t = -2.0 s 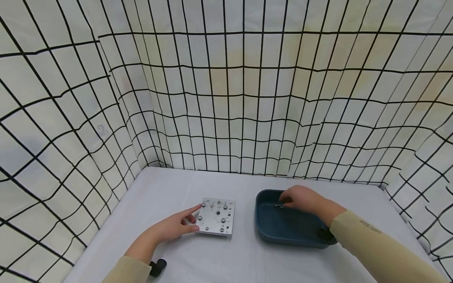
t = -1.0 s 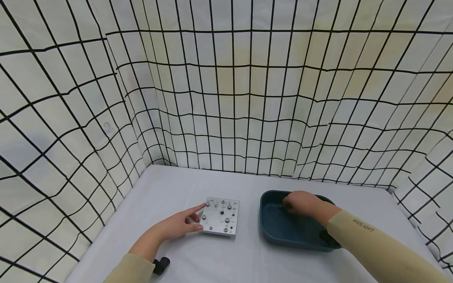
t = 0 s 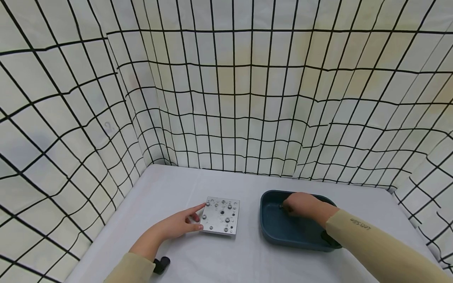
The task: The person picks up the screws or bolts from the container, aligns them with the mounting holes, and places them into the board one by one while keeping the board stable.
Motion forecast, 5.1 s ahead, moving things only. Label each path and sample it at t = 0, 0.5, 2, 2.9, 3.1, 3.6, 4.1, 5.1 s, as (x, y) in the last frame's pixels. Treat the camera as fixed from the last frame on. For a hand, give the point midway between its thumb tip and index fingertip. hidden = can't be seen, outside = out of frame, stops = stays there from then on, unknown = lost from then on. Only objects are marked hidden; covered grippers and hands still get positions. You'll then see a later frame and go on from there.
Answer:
small silver screw: hidden (289, 205) (238, 191) (214, 198) stops
right hand: (278, 213) (279, 208) (228, 190) (205, 199) (205, 199) (203, 201) (205, 195) (272, 198)

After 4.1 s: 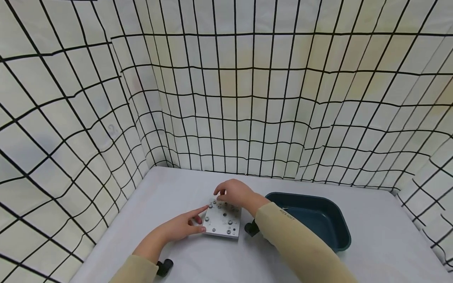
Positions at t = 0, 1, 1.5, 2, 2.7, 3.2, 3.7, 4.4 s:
silver bolt: (285, 208) (285, 208) (285, 208) hidden hidden (282, 207) (284, 206) (271, 202)
right hand: (208, 197) (274, 199) (275, 206) (275, 209) (275, 210) (273, 210) (275, 206) (262, 201)

